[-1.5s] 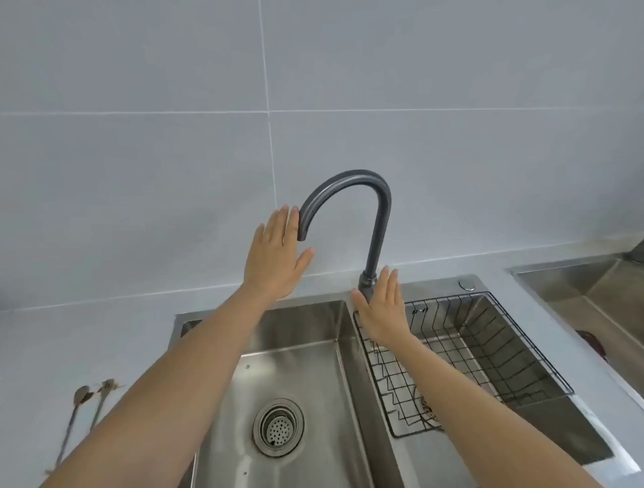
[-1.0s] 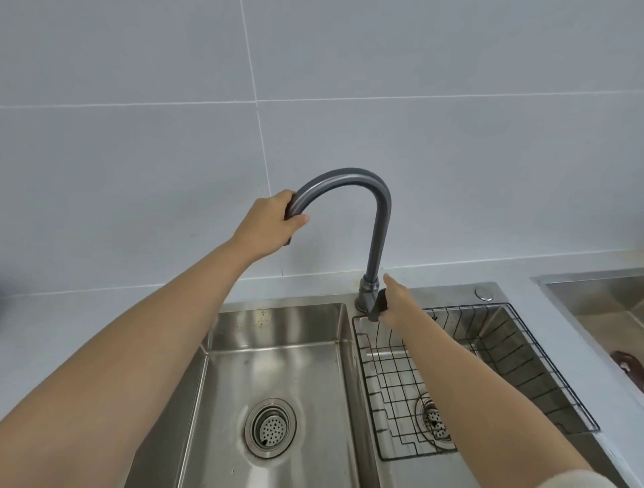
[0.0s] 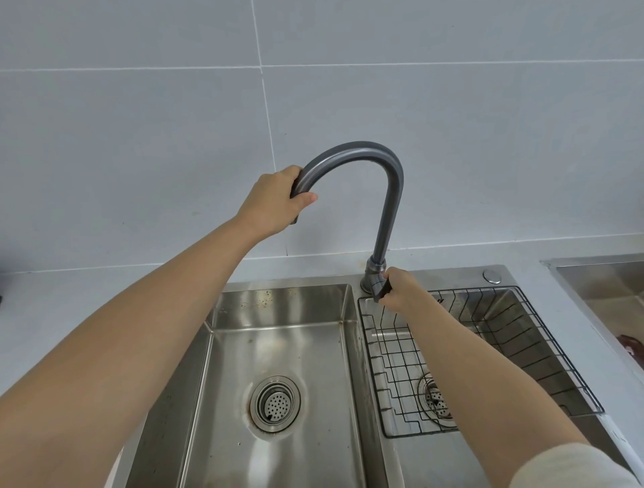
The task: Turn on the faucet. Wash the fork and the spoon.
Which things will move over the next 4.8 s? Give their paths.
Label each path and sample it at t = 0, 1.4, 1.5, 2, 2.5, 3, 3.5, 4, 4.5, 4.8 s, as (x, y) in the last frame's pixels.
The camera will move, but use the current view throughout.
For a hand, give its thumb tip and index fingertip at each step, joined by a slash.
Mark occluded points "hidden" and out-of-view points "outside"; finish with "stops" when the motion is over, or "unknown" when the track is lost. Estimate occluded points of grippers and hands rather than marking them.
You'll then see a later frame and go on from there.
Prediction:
long twisted metal spoon-fork: (66, 432) (66, 432) (66, 432) (66, 432) (66, 432) (66, 432) (58, 436) (80, 399) (207, 368) (248, 366)
left hand: (316, 189)/(308, 183) (317, 194)/(296, 148) (309, 197)/(278, 147) (199, 346)/(165, 307) (66, 443)/(37, 410) (61, 440)/(58, 443) (54, 443)/(63, 439) (82, 400)/(91, 402) (208, 373)/(211, 383) (247, 375)/(244, 390)
right hand: (381, 274)/(378, 273) (392, 268)/(391, 278) (389, 262)/(406, 260) (248, 319)/(277, 272) (91, 415)/(108, 363) (85, 405)/(84, 416) (82, 411)/(64, 419) (104, 375)/(91, 378) (221, 347)/(218, 357) (263, 330)/(274, 331)

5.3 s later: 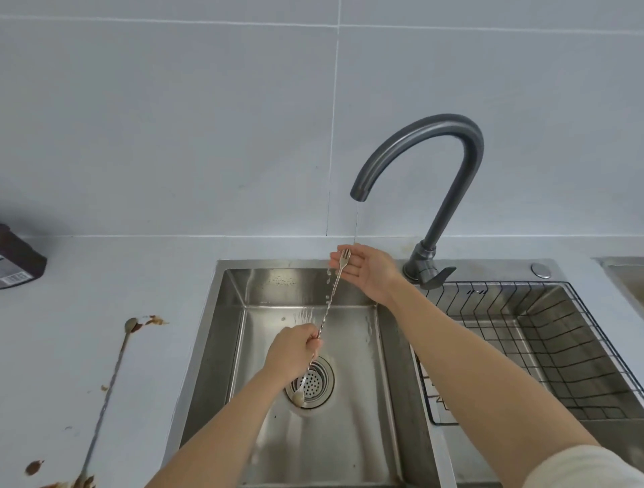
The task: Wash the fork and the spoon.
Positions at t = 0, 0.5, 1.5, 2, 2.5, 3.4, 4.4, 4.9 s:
long twisted metal spoon-fork: (322, 325) (328, 320) (327, 304) (331, 302) (327, 301) (342, 273) (339, 240) (313, 260)
left hand: (315, 337)/(315, 350) (323, 329)/(322, 338) (323, 314)/(323, 324) (332, 317)/(323, 320) (328, 318)/(319, 323) (344, 287)/(335, 292) (346, 245)/(351, 253) (326, 254)/(329, 254)
right hand: (352, 248)/(337, 250) (348, 247)/(346, 255) (340, 249)/(337, 262) (339, 262)/(340, 251) (351, 231)/(343, 245) (343, 250)/(339, 249) (363, 230)/(361, 222) (355, 270)/(356, 258)

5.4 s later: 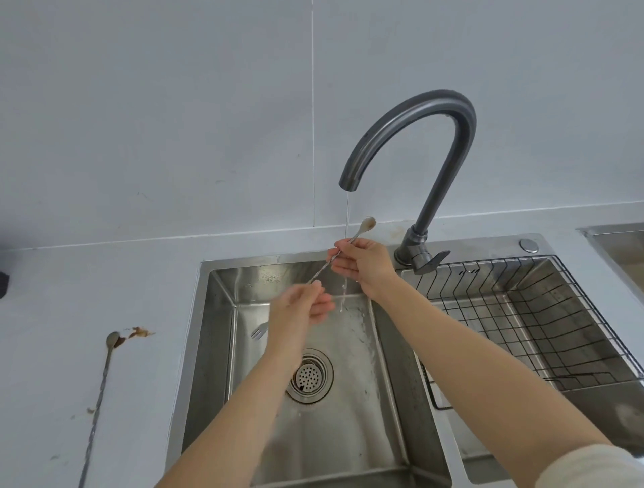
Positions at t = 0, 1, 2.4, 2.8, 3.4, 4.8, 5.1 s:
long twisted metal spoon-fork: (313, 279) (318, 316) (308, 318) (314, 306) (318, 290) (348, 227) (344, 237)
left hand: (316, 284)/(324, 289) (314, 336)/(319, 332) (309, 334)/(304, 330) (314, 323)/(309, 320) (314, 306)/(310, 306) (350, 241)/(352, 236) (347, 248)/(350, 243)
right hand: (337, 241)/(334, 246) (339, 243)/(333, 249) (340, 233)/(328, 240) (332, 233)/(334, 231) (337, 228)/(332, 232) (359, 186)/(345, 187) (347, 211)/(349, 204)

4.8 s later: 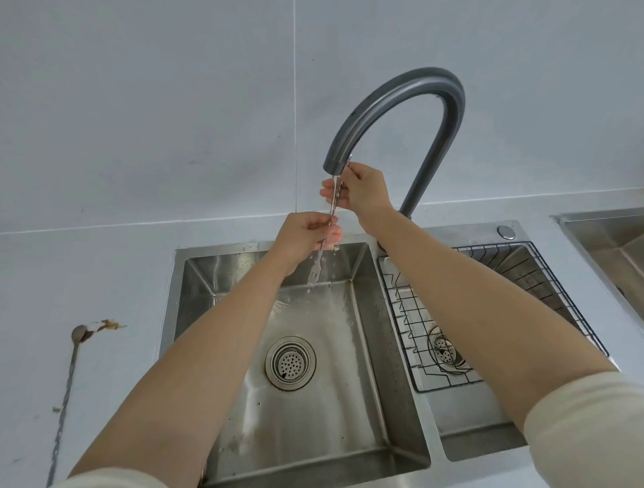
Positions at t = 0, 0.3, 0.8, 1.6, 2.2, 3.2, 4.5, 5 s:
long twisted metal spoon-fork: (332, 213) (329, 223) (327, 295) (355, 382) stops
long twisted metal spoon-fork: (62, 415) (62, 415) (62, 415) (62, 415) (62, 415) (62, 415) (39, 440) (184, 356)
left hand: (334, 228)/(336, 223) (331, 235)/(334, 230) (329, 322)/(333, 328) (348, 385)/(353, 388) (326, 364)/(320, 357) (36, 449)/(29, 448) (37, 457)/(13, 481) (188, 366)/(188, 371)
right hand: (343, 170)/(329, 171) (331, 196)/(333, 189) (323, 289)/(324, 285) (356, 362)/(354, 366) (326, 347)/(341, 336) (56, 398)/(73, 403) (45, 409)/(39, 415) (184, 332)/(176, 343)

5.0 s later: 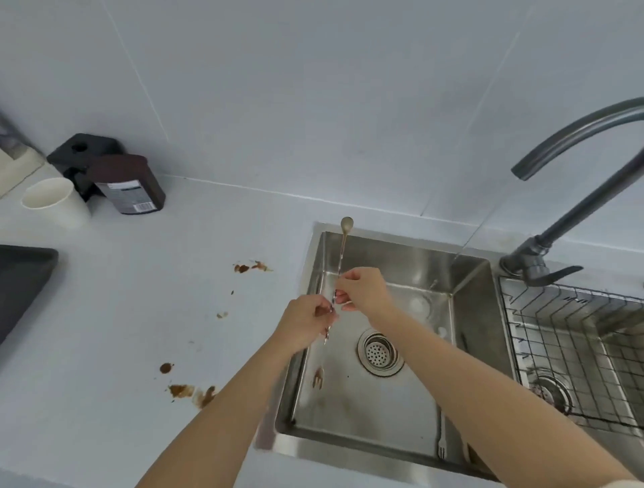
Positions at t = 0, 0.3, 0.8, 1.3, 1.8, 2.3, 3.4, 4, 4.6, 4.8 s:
long twisted metal spoon-fork: (333, 303) (411, 324) (440, 312) (439, 297) (444, 291) (448, 279) (450, 281) (459, 276) (465, 260) (469, 245)
left hand: (335, 312)/(334, 316) (413, 331)/(407, 331) (442, 324)/(434, 327) (438, 307)/(431, 310) (441, 303)/(438, 308) (447, 292)/(444, 298) (450, 298)/(447, 297) (459, 293)/(455, 293) (466, 270)/(460, 278) (475, 257)/(479, 261)
right hand: (337, 284)/(336, 288) (416, 306)/(419, 306) (486, 246)/(471, 246) (472, 226)/(464, 229) (468, 229)/(471, 228) (463, 233)/(471, 234) (482, 213)/(475, 230) (486, 208)/(481, 214) (475, 214)/(467, 212) (468, 233)/(462, 224)

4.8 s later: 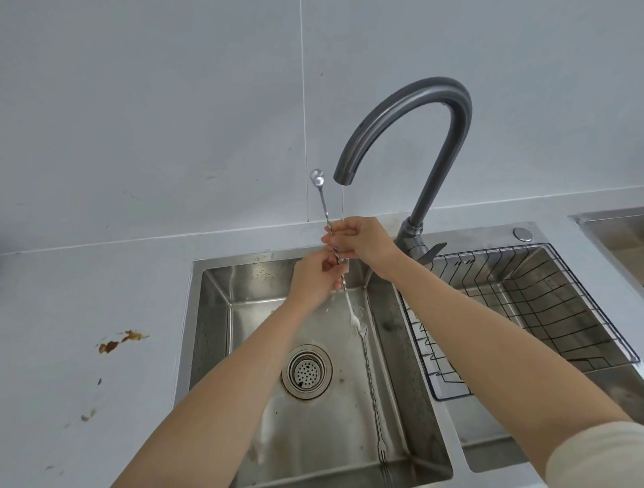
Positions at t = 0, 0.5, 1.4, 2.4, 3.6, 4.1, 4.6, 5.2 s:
long twisted metal spoon-fork: (336, 253) (321, 223) (298, 260) (322, 293) (313, 305) (319, 291) (328, 266) (335, 263)
left hand: (346, 263)/(345, 270) (344, 228)/(341, 231) (310, 250)/(319, 256) (320, 298)/(328, 302) (314, 311)/(315, 316) (317, 296)/(318, 299) (329, 271)/(328, 271) (337, 271)/(335, 268)
right hand: (331, 242)/(326, 232) (364, 210)/(354, 206) (325, 235)/(327, 230) (336, 227)/(334, 227) (343, 217)/(331, 233) (338, 214)/(326, 242) (331, 218)/(328, 234) (332, 255)/(334, 243)

